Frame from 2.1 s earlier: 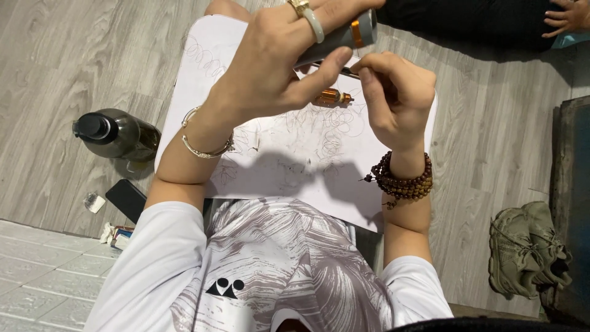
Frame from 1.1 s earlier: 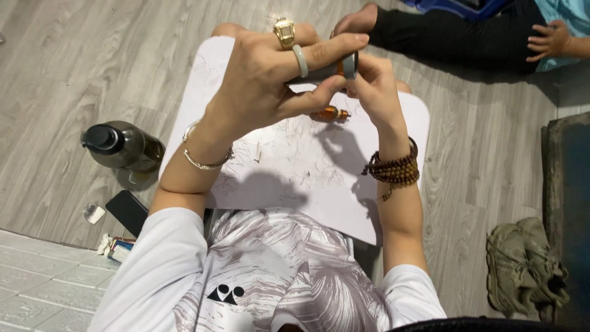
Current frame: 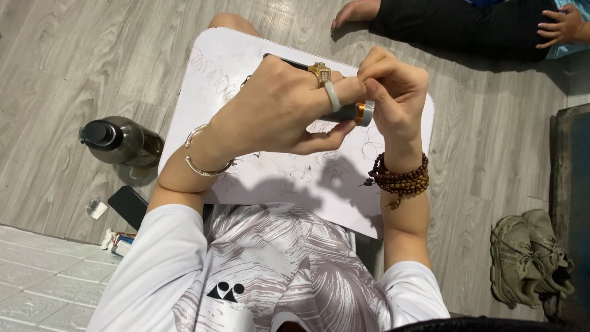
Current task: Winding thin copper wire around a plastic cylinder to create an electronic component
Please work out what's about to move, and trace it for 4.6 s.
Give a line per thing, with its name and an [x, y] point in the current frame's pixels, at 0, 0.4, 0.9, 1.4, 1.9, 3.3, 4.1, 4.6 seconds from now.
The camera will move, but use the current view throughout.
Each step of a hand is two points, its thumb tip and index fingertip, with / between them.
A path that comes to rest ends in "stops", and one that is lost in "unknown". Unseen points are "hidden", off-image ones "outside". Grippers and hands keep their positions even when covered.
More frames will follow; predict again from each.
gray plastic tube with copper wire coil: [339, 113] [340, 112] [319, 51] [325, 70] [325, 108] [325, 125] [331, 96] [335, 72]
left hand: [353, 117]/[353, 93] [352, 111]/[369, 93] [334, 60]/[335, 34] [340, 82]/[332, 59] [336, 121]/[329, 91] [346, 129]/[344, 108] [352, 108]/[350, 74] [360, 88]/[358, 52]
right hand: [366, 83]/[360, 85] [359, 81]/[352, 84] [345, 78]/[342, 85] [358, 92]/[357, 93] [362, 95]/[361, 99] [347, 92]/[345, 99] [345, 89]/[343, 76] [378, 94]/[381, 89]

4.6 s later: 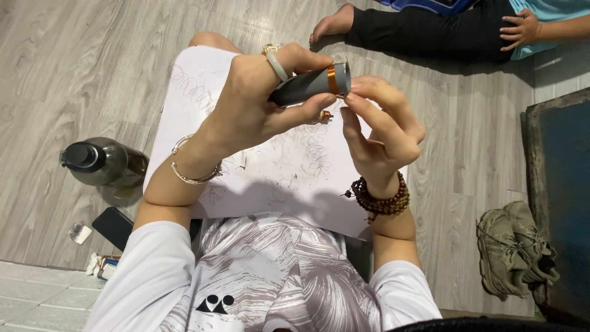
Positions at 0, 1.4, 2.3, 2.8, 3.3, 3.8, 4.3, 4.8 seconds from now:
gray plastic tube with copper wire coil: [307, 86] [317, 86] [308, 97] [299, 112] [296, 115] [289, 129] [293, 134] [299, 128]
left hand: [331, 99]/[326, 67] [335, 99]/[333, 74] [334, 108]/[329, 79] [321, 126]/[327, 93] [318, 131]/[321, 96] [310, 147]/[314, 110] [316, 148]/[317, 114] [320, 139]/[326, 112]
right hand: [349, 104]/[351, 99] [346, 96]/[350, 95] [342, 108]/[343, 104] [344, 99]/[328, 73] [329, 109]/[319, 107] [318, 110]/[312, 113] [310, 98]/[311, 107] [326, 124]/[313, 94]

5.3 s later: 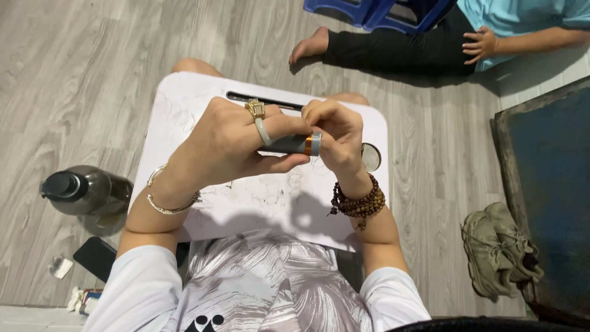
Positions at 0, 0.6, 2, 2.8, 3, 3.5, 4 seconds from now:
gray plastic tube with copper wire coil: [287, 144] [281, 136] [277, 129] [281, 132] stops
left hand: [308, 154]/[308, 127] [304, 146]/[301, 119] [296, 140]/[298, 108] [300, 142]/[302, 114] stops
right hand: [316, 133]/[309, 126] [306, 128]/[302, 125] [393, 79]/[448, 21] [400, 77]/[450, 30] [408, 81]/[458, 28] [410, 101]/[473, 27] [417, 86]/[451, 25]

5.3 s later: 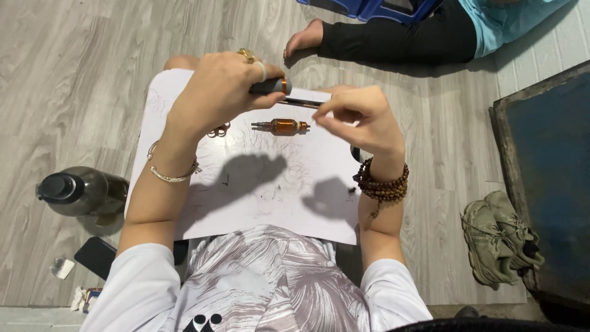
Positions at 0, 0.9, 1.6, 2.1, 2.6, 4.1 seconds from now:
gray plastic tube with copper wire coil: [266, 87] [273, 106] [273, 108] [266, 95] [278, 119] [283, 127]
left hand: [281, 95]/[277, 78] [288, 116]/[286, 94] [292, 123]/[293, 95] [290, 104]/[285, 73] [298, 126]/[301, 100] [298, 130]/[311, 102]
right hand: [314, 118]/[316, 120] [334, 85]/[334, 85] [307, 92]/[292, 59] [294, 100]/[284, 96] [290, 100]/[283, 105] [296, 101]/[297, 104]

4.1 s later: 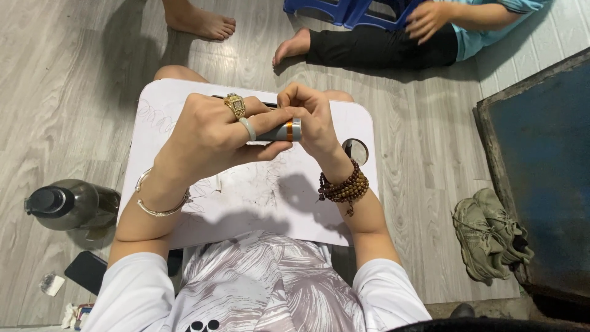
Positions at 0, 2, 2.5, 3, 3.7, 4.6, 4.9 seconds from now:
gray plastic tube with copper wire coil: [272, 132] [251, 125] [264, 130] [272, 142] [269, 170] [245, 148] [253, 112]
left hand: [288, 135]/[299, 107] [276, 134]/[271, 102] [288, 140]/[285, 107] [294, 153]/[294, 123] [288, 183]/[293, 161] [269, 163]/[268, 122] [277, 128]/[272, 89]
right hand: [285, 106]/[286, 110] [457, 197]/[433, 182] [295, 130]/[282, 97] [296, 126]/[288, 125] [297, 116]/[280, 117] [277, 132]/[255, 121] [281, 119]/[277, 126]

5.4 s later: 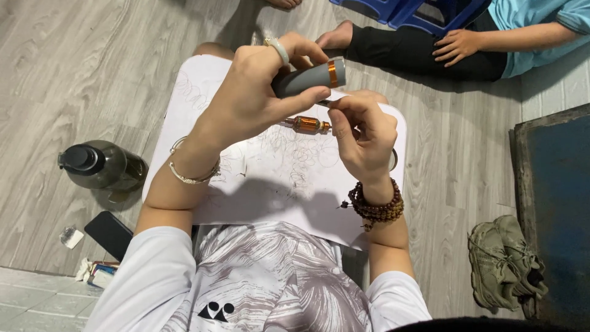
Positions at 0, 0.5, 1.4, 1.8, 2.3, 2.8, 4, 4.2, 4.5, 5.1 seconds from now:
gray plastic tube with copper wire coil: [308, 79] [320, 115] [323, 150] [322, 143] [315, 132] [309, 98] [300, 86] [294, 73] [291, 80] [292, 98]
left hand: [328, 90]/[321, 63] [329, 120]/[310, 107] [334, 157]/[338, 132] [335, 151]/[345, 125] [333, 147]/[344, 116] [331, 117]/[332, 80] [321, 99]/[322, 63] [305, 83]/[309, 56] [290, 83]/[299, 62] [279, 117]/[294, 83]
right hand: [336, 110]/[336, 108] [348, 117]/[349, 120] [337, 120]/[339, 122] [332, 119]/[333, 120] [328, 113]/[332, 115] [333, 113]/[330, 96] [341, 101]/[339, 97] [355, 101]/[351, 95] [361, 114]/[354, 109] [348, 137]/[370, 130]

